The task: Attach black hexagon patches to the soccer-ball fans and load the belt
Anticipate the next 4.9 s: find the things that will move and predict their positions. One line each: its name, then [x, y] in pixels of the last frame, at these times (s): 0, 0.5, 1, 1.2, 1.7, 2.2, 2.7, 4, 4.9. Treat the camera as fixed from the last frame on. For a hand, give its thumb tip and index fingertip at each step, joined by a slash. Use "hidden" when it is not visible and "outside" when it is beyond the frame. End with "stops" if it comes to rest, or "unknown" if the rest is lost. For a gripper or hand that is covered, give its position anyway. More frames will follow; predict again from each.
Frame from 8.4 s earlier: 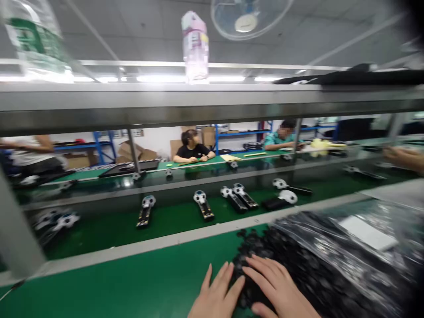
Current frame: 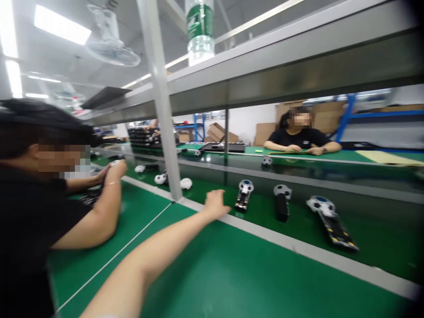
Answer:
soccer-ball handheld fan: [185, 184] [194, 184] [256, 214] [320, 288] [327, 313] [332, 314] [331, 312] [328, 307] [325, 305]
left hand: [234, 201]/[228, 193] [198, 182]/[195, 179] [256, 226]/[254, 209] outside/[309, 272] outside/[329, 295] outside/[335, 306] outside/[332, 303] [291, 295]/[337, 297] outside/[335, 298]

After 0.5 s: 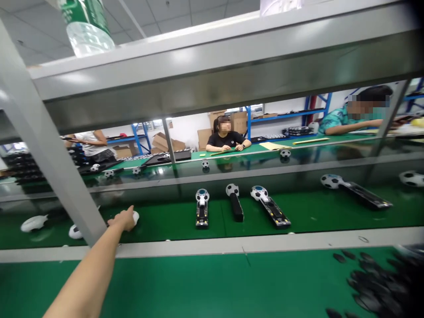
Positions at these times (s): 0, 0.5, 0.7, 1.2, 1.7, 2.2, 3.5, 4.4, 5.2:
soccer-ball handheld fan: [132, 219] [203, 242] [278, 312] outside outside outside outside outside outside
left hand: [137, 213]/[134, 210] [208, 253]/[203, 229] outside/[263, 279] outside/[282, 295] outside/[290, 306] outside/[287, 304] outside/[287, 293] outside/[286, 296] outside/[285, 298]

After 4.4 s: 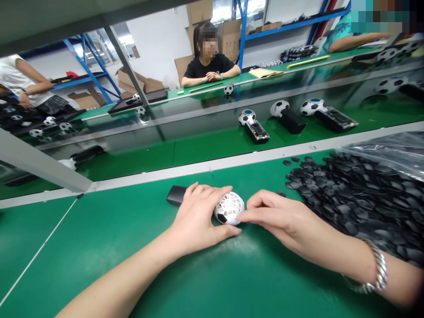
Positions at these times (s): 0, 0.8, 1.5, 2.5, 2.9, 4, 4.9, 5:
black hexagon patch: [240, 217] [237, 219] [236, 228] [223, 221] [219, 221] [221, 225] stops
black hexagon patch: hidden hidden hidden [263, 223] [263, 225] [250, 218] [241, 225] [240, 223]
left hand: [241, 233]/[234, 191] [241, 224]/[232, 192] [241, 239]/[246, 199] [233, 230]/[243, 202] [227, 231]/[244, 206] [228, 234]/[247, 210] [247, 236]/[247, 207] [245, 234]/[248, 208]
right hand: [257, 216]/[238, 222] [240, 215]/[241, 218] [270, 203]/[271, 204] [274, 225]/[265, 229] [272, 220]/[275, 231] [253, 217]/[249, 222] [247, 221]/[248, 229] [246, 221]/[249, 228]

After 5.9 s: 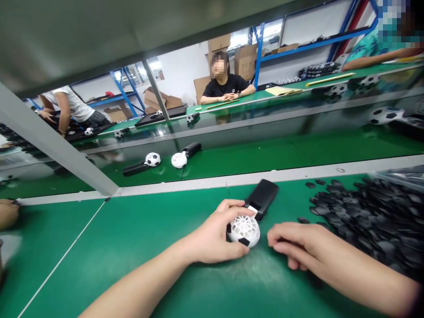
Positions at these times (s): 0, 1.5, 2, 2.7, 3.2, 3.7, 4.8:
soccer-ball handheld fan: [248, 221] [251, 222] [254, 225] [211, 184] [156, 164] stops
soccer-ball handheld fan: [183, 157] [183, 157] [183, 157] [183, 157] [183, 157] [271, 117] [261, 214]
black hexagon patch: [272, 246] [269, 229] [259, 243] hidden hidden hidden hidden
left hand: [250, 257]/[257, 216] [245, 252]/[258, 219] [263, 256]/[261, 224] [209, 196]/[205, 181] [185, 158]/[175, 149] [247, 143]/[234, 128] [240, 227]/[244, 206]
right hand: [275, 245]/[275, 255] [273, 229]/[269, 234] [264, 241]/[262, 247] [279, 213]/[280, 208] [291, 212]/[286, 204] [297, 225]/[289, 230] [283, 209]/[281, 214]

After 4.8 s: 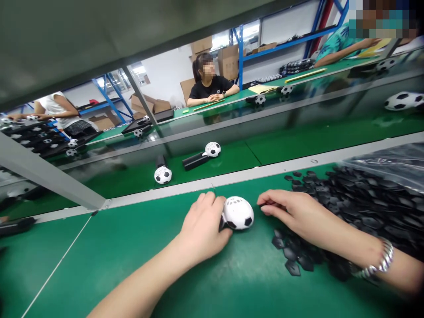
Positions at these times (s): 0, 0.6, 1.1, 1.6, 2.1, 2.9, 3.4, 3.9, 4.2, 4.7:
soccer-ball handheld fan: [233, 215] [233, 218] [234, 218] [239, 222] [228, 222] [227, 217] [228, 219] [231, 224] [233, 224] [230, 219]
black hexagon patch: [261, 207] [248, 228] [244, 228] [248, 230] [224, 232] [224, 226] [225, 230] [225, 236] hidden hidden
black hexagon patch: hidden hidden hidden hidden [273, 208] [249, 224] [244, 231] [244, 238] [237, 241] [226, 234]
black hexagon patch: hidden hidden hidden hidden hidden hidden hidden hidden [276, 207] [257, 221]
left hand: [224, 228]/[228, 206] [240, 241]/[233, 195] [246, 235]/[239, 200] [252, 256]/[240, 201] [215, 220]/[238, 204] [224, 230]/[237, 200] [249, 242]/[240, 205] [253, 251]/[242, 207] [244, 253]/[250, 212] [234, 246]/[246, 213]
right hand: [262, 206]/[261, 210] [252, 225]/[254, 231] [248, 228]/[253, 225] [276, 210]/[280, 203] [275, 211]/[279, 216] [255, 224]/[245, 227] [247, 229]/[251, 232] [262, 215]/[262, 210] [281, 207]/[281, 211] [263, 220]/[254, 224]

